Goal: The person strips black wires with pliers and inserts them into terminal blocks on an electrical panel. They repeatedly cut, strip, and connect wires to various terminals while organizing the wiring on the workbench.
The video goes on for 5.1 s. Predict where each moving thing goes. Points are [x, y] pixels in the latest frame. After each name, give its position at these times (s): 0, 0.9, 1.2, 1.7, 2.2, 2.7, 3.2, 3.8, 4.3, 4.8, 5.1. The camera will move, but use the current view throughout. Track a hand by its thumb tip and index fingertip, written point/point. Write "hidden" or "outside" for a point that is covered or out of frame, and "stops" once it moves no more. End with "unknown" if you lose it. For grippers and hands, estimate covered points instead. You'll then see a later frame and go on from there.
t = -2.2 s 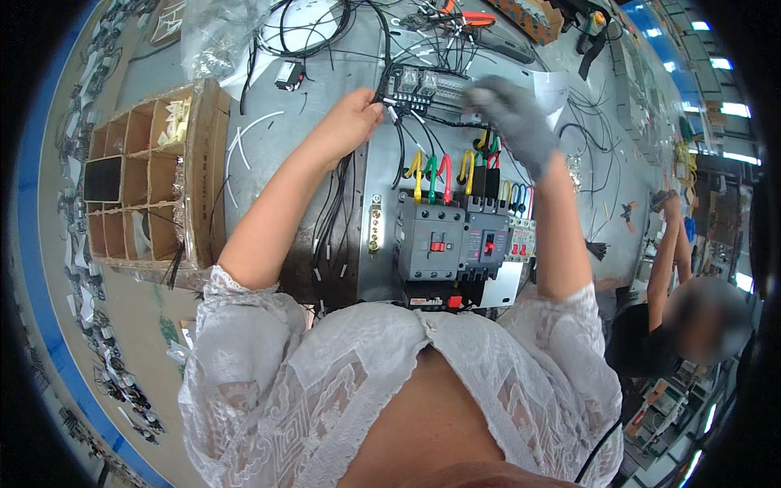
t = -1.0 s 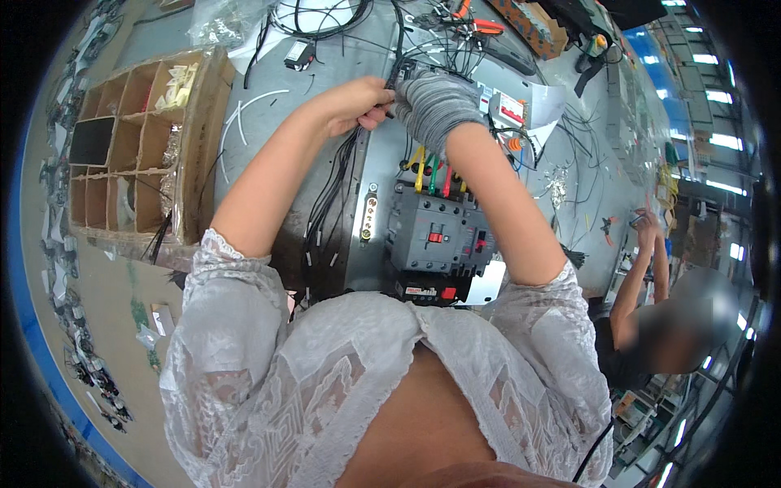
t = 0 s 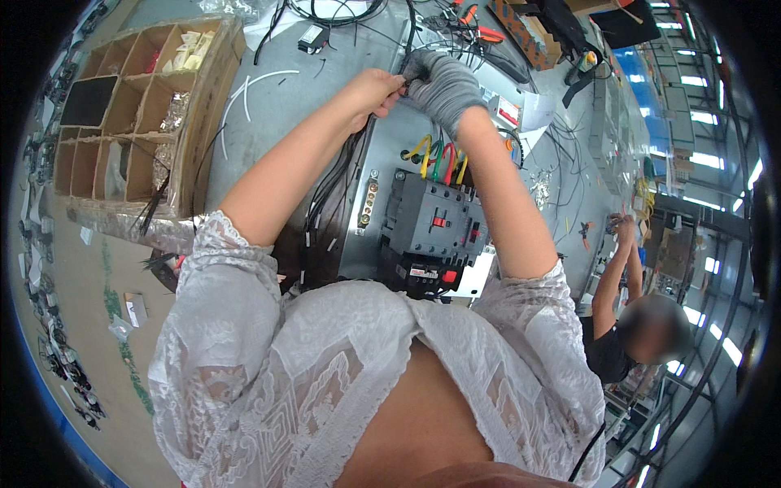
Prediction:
black wire bundle: [358, 138] [350, 137] [359, 136] [351, 140] [349, 138] [347, 142] [349, 137] [357, 127] [356, 115] [347, 111] [351, 108]
black spiral cable wrap: [512, 140] [474, 207] [494, 64] hidden hidden hidden hidden [426, 115] [372, 69] outside [196, 17]
left hand: [404, 81]/[401, 94] [402, 83]/[397, 95] [412, 87]/[405, 96] [403, 86]/[398, 96] [401, 84]/[397, 88] [401, 80]/[397, 85] [391, 79]/[394, 84] [385, 86]/[394, 75] [357, 66]/[356, 60] unknown
right hand: [413, 82]/[412, 73] [484, 294]/[460, 269] [571, 82]/[555, 52] [412, 99]/[418, 86] [406, 79]/[411, 70] [406, 83]/[414, 75] [415, 77]/[401, 67] [405, 84]/[401, 93] [388, 87]/[385, 95] [383, 82]/[377, 90] [378, 87]/[374, 95]

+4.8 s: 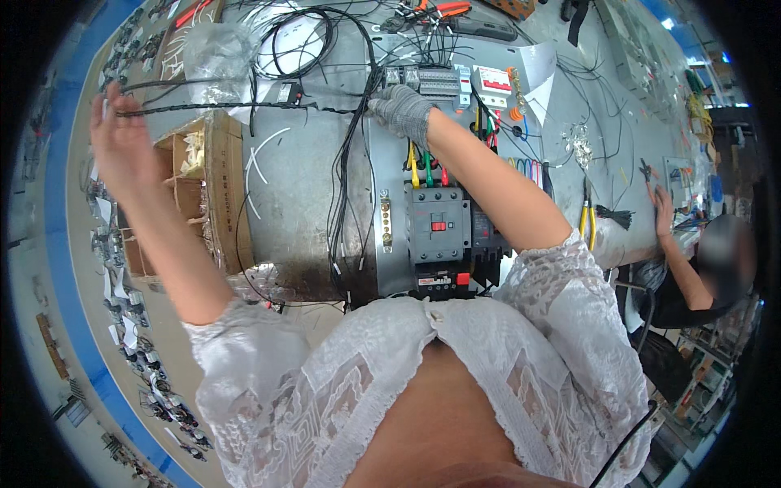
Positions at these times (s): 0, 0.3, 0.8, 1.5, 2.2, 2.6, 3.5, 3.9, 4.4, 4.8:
black wire bundle: [347, 144] [349, 140] [350, 147] [350, 149] [354, 151] [353, 152] [353, 151] [349, 148] [344, 192] [337, 238]
black spiral cable wrap: [201, 106] [197, 112] [325, 131] [245, 134] [271, 137] [263, 138] [265, 141] [260, 148] [274, 128] [261, 126]
left hand: [110, 112]/[105, 98] [70, 121]/[69, 111] [321, 105]/[327, 100] [354, 105]/[352, 114] [348, 124]/[356, 114] [368, 131]/[368, 123] [360, 112]/[356, 115] [346, 108]/[350, 111] [376, 112]/[361, 116] [375, 139]/[382, 118]
right hand: [367, 106]/[365, 115] [364, 112]/[366, 120] [366, 111]/[368, 123] [366, 114]/[372, 122] [372, 113]/[377, 116] [372, 112]/[380, 119] [374, 113]/[377, 118] [375, 111]/[375, 112] [367, 113]/[375, 121] [371, 107]/[364, 96]

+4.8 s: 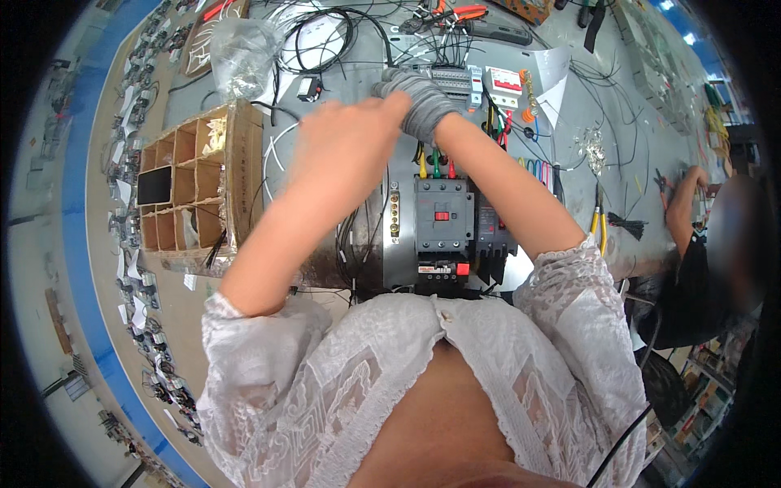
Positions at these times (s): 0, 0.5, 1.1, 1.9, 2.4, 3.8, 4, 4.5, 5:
black wire bundle: [347, 227] [364, 157] [369, 158] [379, 137] [365, 172] [373, 146] [375, 146] [359, 216] [366, 161]
black spiral cable wrap: [278, 110] [423, 248] [400, 163] [403, 199] [400, 187] [377, 186] [378, 182] [367, 207] [263, 206]
left hand: [385, 128]/[392, 109] [294, 365]/[309, 346] [393, 107]/[394, 113] [376, 109]/[377, 105] [388, 115]/[378, 113] [375, 120]/[389, 112] [372, 123]/[379, 116] [393, 142]/[382, 141] [167, 257]/[174, 263]
right hand: [387, 102]/[381, 91] [441, 147]/[429, 135] [421, 214]/[408, 206] [392, 112]/[398, 111] [386, 107]/[395, 110] [384, 121]/[395, 117] [384, 123]/[392, 116] [378, 119]/[390, 117] [380, 127]/[384, 120]

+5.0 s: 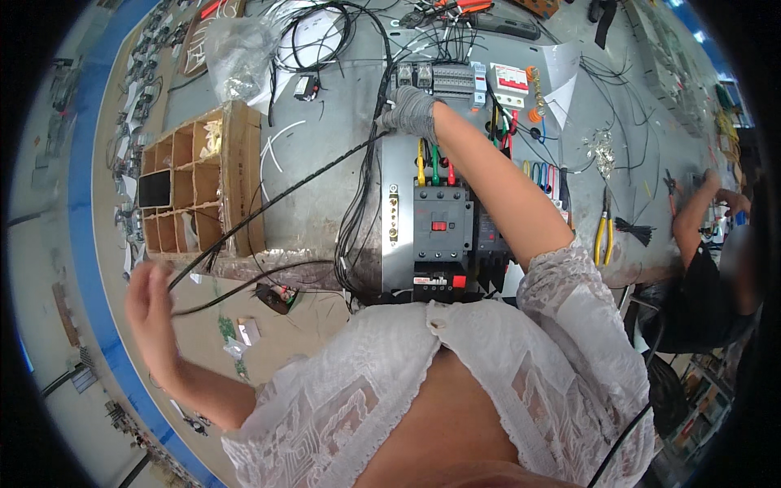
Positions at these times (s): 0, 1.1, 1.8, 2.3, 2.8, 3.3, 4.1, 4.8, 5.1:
black wire bundle: [369, 159] [381, 141] [377, 148] [364, 154] [377, 159] [381, 204] [374, 159] [383, 115] [384, 109]
black spiral cable wrap: [262, 207] [383, 199] [402, 166] [322, 287] [384, 215] [408, 192] [379, 195] stops
left hand: [168, 261]/[174, 266] [379, 122]/[387, 118] [399, 220]/[385, 216] [251, 417]/[263, 404] [378, 137]/[367, 126] [386, 135]/[380, 132] [375, 128]/[374, 127] [397, 68]/[396, 70] [396, 69]/[396, 70]
right hand: [382, 124]/[387, 116] [386, 121]/[404, 115] [378, 123]/[388, 122] [376, 117]/[386, 126] [375, 113]/[390, 126] [384, 129]/[389, 123] [390, 124]/[396, 126] [447, 68]/[450, 72] [454, 52]/[452, 47]

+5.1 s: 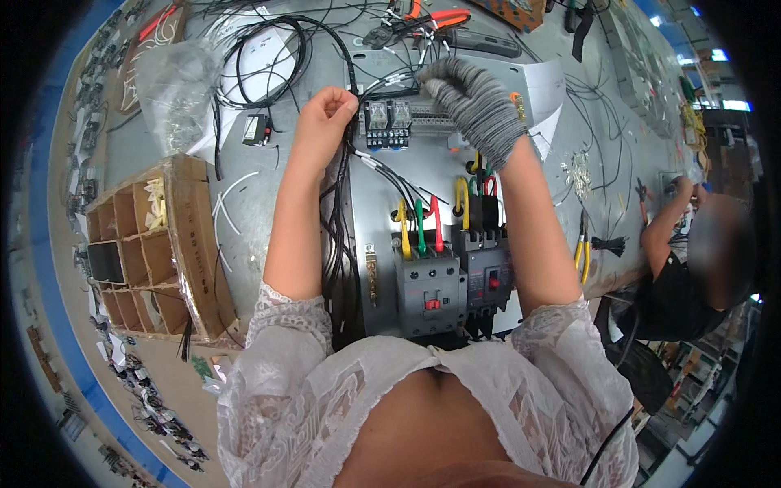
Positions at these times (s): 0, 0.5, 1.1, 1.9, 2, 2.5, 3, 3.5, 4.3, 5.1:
black wire bundle: [345, 156] [349, 159] [324, 164] [316, 152] [314, 154] [309, 161] [346, 164] [336, 165] [345, 160] [350, 153]
black cable tie: hidden hidden hidden hidden hidden [602, 214] [605, 174] [600, 94] [389, 63] [343, 90]
left hand: [355, 103]/[354, 103] [358, 111]/[354, 103] [342, 107]/[337, 109] [324, 96]/[323, 99] [321, 96]/[319, 100] [316, 102]/[314, 102] [358, 101]/[349, 110] [349, 104]/[343, 111] [348, 114]/[355, 107] [326, 102]/[322, 99]
right hand: [428, 83]/[424, 75] [380, 89]/[368, 75] [348, 95]/[340, 83] [618, 225]/[620, 223] [610, 232]/[610, 230] [604, 230]/[605, 235] [614, 227]/[615, 230] [597, 104]/[586, 100] [421, 68]/[424, 62] [375, 77]/[382, 71]

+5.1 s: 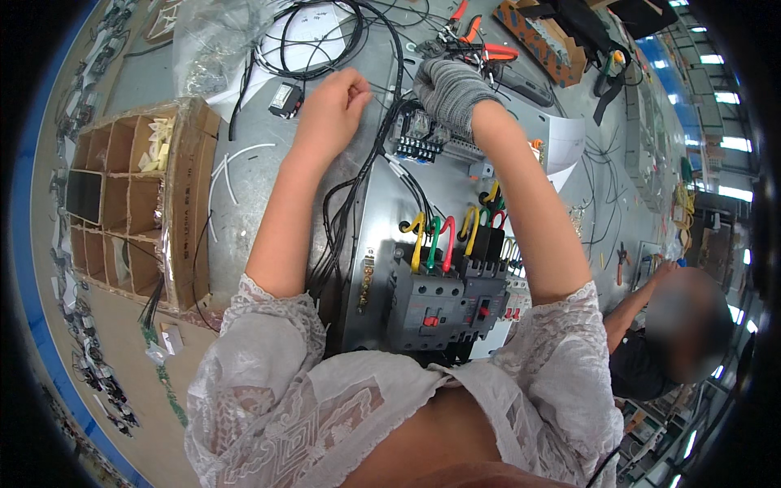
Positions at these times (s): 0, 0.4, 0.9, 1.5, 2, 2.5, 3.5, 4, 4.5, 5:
black wire bundle: [373, 152] [374, 154] [374, 153] [370, 157] [372, 157] [367, 165] [373, 163] [372, 161] [342, 148] [354, 147]
black cable tie: [384, 89] [398, 90] [396, 89] [396, 87] [399, 85] [407, 86] [411, 93] hidden hidden hidden
left hand: [366, 96]/[362, 91] [392, 85]/[389, 82] [387, 88]/[387, 84] [385, 88]/[386, 84] [389, 87]/[390, 83] [403, 91]/[399, 86] [394, 116]/[387, 113] [391, 117]/[382, 113] [366, 83]/[362, 84] [376, 88]/[374, 92]
right hand: [419, 87]/[425, 83] [404, 83]/[406, 76] [408, 87]/[408, 81] [409, 86]/[406, 82] [406, 89]/[407, 85] [415, 78]/[420, 73] [401, 48]/[400, 45] [388, 54]/[384, 50] [490, 187]/[489, 168] [543, 301]/[562, 297]

